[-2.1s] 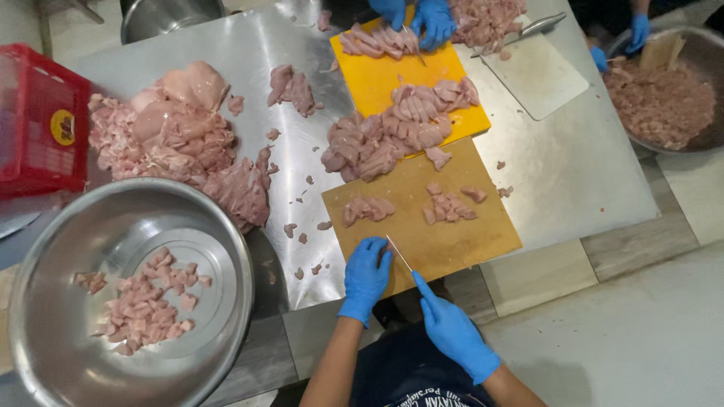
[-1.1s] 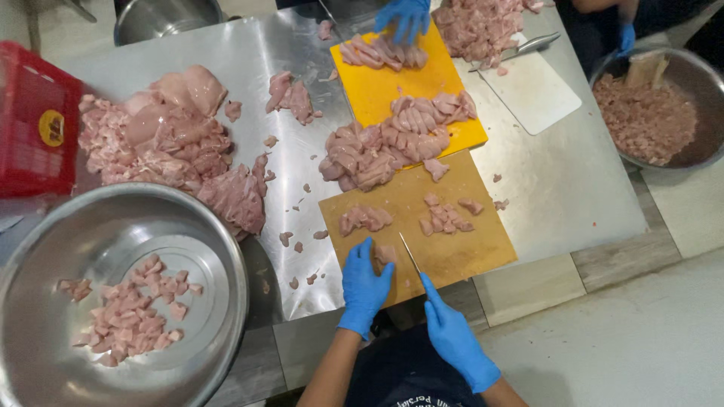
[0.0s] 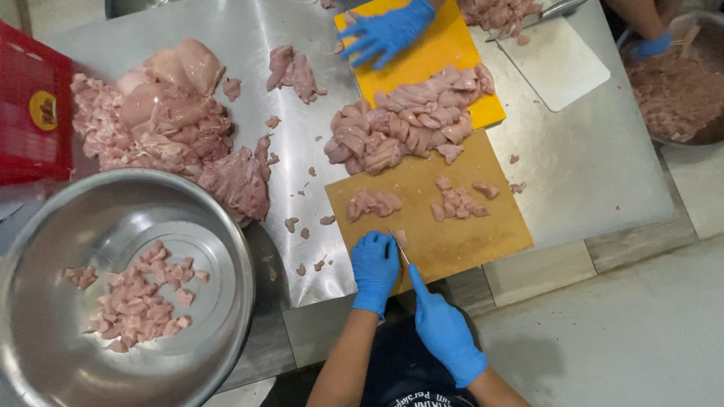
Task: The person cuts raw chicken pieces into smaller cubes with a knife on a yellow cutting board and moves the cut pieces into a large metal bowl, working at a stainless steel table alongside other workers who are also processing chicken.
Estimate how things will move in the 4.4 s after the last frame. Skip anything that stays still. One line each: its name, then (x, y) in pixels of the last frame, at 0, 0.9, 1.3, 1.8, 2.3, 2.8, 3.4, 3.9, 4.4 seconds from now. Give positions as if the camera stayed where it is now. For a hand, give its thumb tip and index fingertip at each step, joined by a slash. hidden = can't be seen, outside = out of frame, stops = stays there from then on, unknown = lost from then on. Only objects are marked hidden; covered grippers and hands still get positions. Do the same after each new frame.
blue-handled knife: (406, 260) (427, 261) (428, 253) (442, 249) (492, 249) (513, 232) (447, 223) (439, 211) (448, 238)
raw chicken piece: (395, 240) (405, 235) (406, 232) (407, 233) (408, 228) hidden hidden hidden hidden
raw chicken strips: (382, 202) (382, 202) (382, 202) (382, 202) (382, 202) (383, 195) (364, 200) (393, 214) (406, 222)
left hand: (394, 244)/(391, 242) (398, 245)/(396, 231) (407, 245)/(402, 242) (406, 247)/(404, 240) (406, 249)/(395, 231) (419, 203)/(425, 179) (358, 182)/(359, 188) (399, 209)/(397, 206) (403, 231)/(386, 213)
right hand: (422, 302)/(417, 265) (448, 298)/(439, 263) (455, 282)/(439, 252) (487, 279)/(454, 250) (531, 279)/(507, 251) (544, 267)/(530, 239) (480, 248)/(457, 222) (465, 242)/(453, 216) (470, 273)/(460, 242)

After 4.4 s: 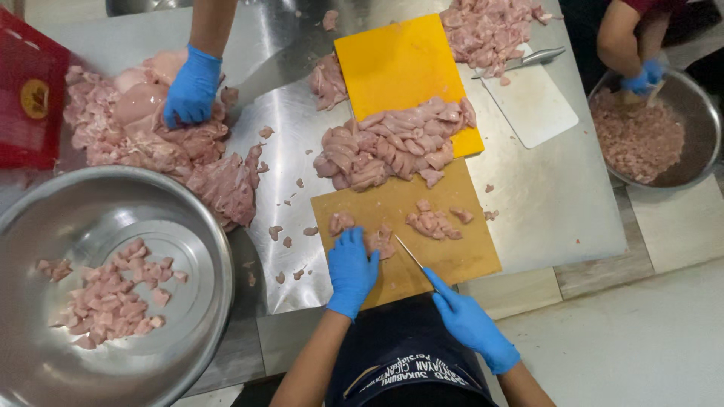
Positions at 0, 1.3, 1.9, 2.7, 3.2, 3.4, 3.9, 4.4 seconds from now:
blue-handled knife: (417, 262) (433, 262) (440, 236) (406, 258) (417, 265) (410, 257) (427, 255) (424, 254)
raw chicken strips: (380, 243) (378, 257) (380, 254) (390, 243) stops
left hand: (376, 252)/(362, 233) (375, 270)/(364, 260) (383, 262)/(374, 254) (390, 254)/(387, 246) (388, 254)/(386, 248) (386, 259)/(384, 250) (396, 261)/(390, 241) (389, 257)/(390, 250)
right hand: (435, 297)/(429, 267) (466, 284)/(445, 261) (454, 272)/(451, 244) (425, 294)/(416, 264) (435, 298)/(425, 268) (431, 297)/(424, 267) (437, 293)/(435, 262) (442, 294)/(437, 263)

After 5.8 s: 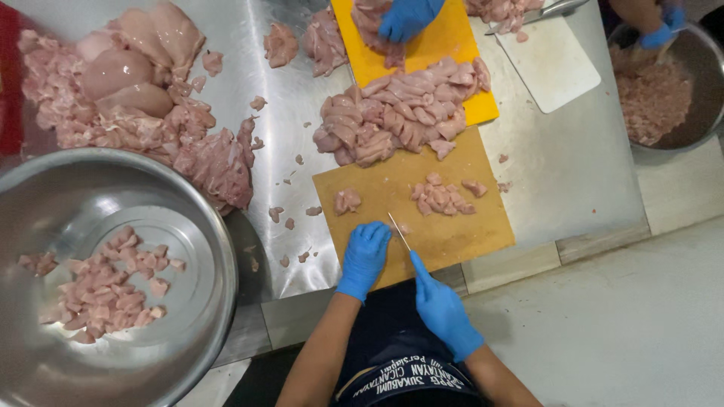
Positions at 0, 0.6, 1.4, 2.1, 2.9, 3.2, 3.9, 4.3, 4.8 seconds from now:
blue-handled knife: (406, 244) (424, 237) (387, 236) (447, 229) (419, 230) (423, 236) (394, 228) (382, 228) (386, 235)
raw chicken strips: (347, 201) (347, 201) (347, 201) (347, 201) (365, 213) (372, 209) (368, 213) (376, 210) (375, 212)
left hand: (390, 235)/(388, 228) (380, 238)/(370, 221) (382, 235)/(380, 228) (393, 225)/(390, 215) (370, 209)/(372, 203) (367, 196)/(383, 193) (364, 223)/(357, 203) (371, 219)/(368, 211) (371, 219)/(369, 211)
right hand: (420, 283)/(417, 253) (432, 278)/(433, 246) (402, 278)/(398, 246) (453, 270)/(456, 240) (431, 265)/(430, 235) (430, 266)/(430, 238) (405, 271)/(404, 237) (394, 267)/(392, 233) (401, 276)/(399, 243)

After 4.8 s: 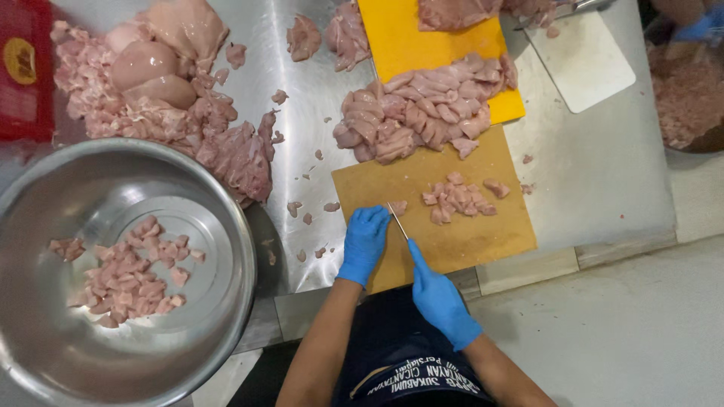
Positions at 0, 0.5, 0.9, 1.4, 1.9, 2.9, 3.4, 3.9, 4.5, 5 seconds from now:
blue-handled knife: (404, 233) (408, 232) (389, 228) (412, 220) (440, 230) (403, 256) (405, 256) (433, 238) (456, 241) (481, 233)
raw chicken strips: (394, 209) (381, 214) (382, 213) (376, 213) (406, 223) (396, 236) (399, 236) (380, 234) (394, 227) (426, 197)
left hand: (389, 216)/(387, 208) (382, 224)/(372, 211) (380, 222)/(377, 215) (382, 224)/(371, 210) (395, 225)/(400, 211) (387, 241)/(384, 231) (390, 241)/(388, 234) (377, 239)/(368, 222) (397, 225)/(390, 221) (425, 194)/(419, 177)
right hand: (417, 275)/(417, 241) (420, 274)/(419, 241) (402, 266)/(397, 232) (422, 256)/(422, 225) (447, 274)/(451, 241) (415, 295)/(412, 262) (418, 295)/(415, 262) (442, 282)/(443, 249) (466, 282)/(468, 252) (493, 274)/(493, 246)

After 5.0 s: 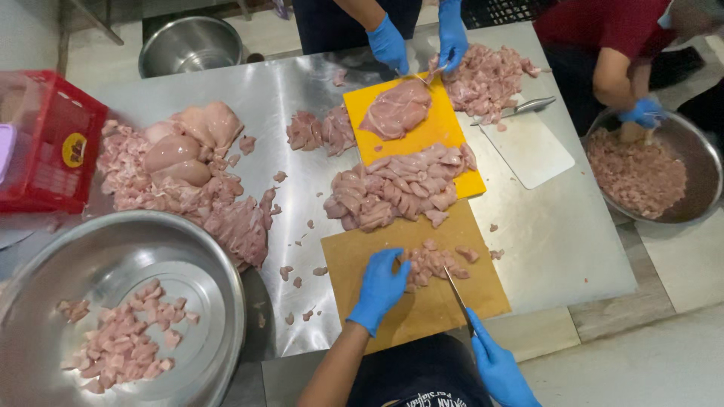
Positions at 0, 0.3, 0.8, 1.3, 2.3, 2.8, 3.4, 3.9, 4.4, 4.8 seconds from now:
blue-handled knife: (460, 300) (472, 297) (457, 280) (400, 302) (393, 301) (400, 309) (385, 301) (385, 304) (404, 283) (378, 306)
raw chicken piece: hidden hidden (356, 193) (338, 268) (385, 282) (387, 284) (374, 284) (374, 287) (366, 292) (367, 288)
left hand: (405, 262)/(399, 247) (407, 188)/(412, 180) (354, 166)/(367, 174) (339, 266)/(346, 255) (384, 291)/(382, 283) (381, 291)/(380, 281) (375, 297)/(369, 289) (374, 298)/(369, 289) (372, 303)/(361, 288) (368, 301)/(365, 294)
right hand: (474, 340)/(472, 313) (485, 333)/(482, 305) (478, 317)/(470, 288) (424, 327)/(410, 303) (408, 343)/(403, 309) (415, 347)/(409, 313) (403, 341)/(396, 308) (402, 343)/(394, 310) (417, 327)/(414, 295) (399, 348)/(389, 315)

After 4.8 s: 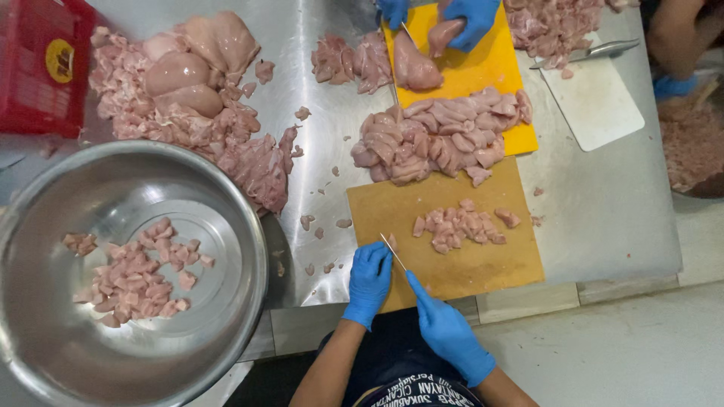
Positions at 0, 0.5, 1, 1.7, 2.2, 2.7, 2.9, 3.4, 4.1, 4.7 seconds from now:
blue-handled knife: (400, 263) (407, 274) (416, 262) (496, 261) (491, 255) (444, 236) (425, 222) (410, 245) (441, 247) (432, 251)
raw chicken piece: (389, 243) (391, 247) (385, 255) (455, 216) hidden hidden hidden hidden hidden hidden
long raw chicken strip: hidden hidden hidden hidden hidden (390, 151) (389, 172) (371, 218) (403, 222) (393, 233)
left hand: (390, 256)/(387, 249) (388, 255)/(387, 249) (391, 269)/(378, 258) (448, 224)/(444, 203) (451, 141)/(454, 138) (384, 155)/(385, 145) (373, 175)/(372, 165) (359, 266)/(360, 254) (399, 232)/(399, 217) (383, 234)/(378, 219)
right hand: (419, 307)/(412, 273) (422, 312)/(415, 280) (432, 305)/(428, 273) (505, 308)/(508, 277) (504, 298)/(502, 269) (468, 275)/(456, 244) (451, 257)/(438, 227) (434, 283)/(425, 251) (453, 291)/(454, 260) (447, 293)/(442, 261)

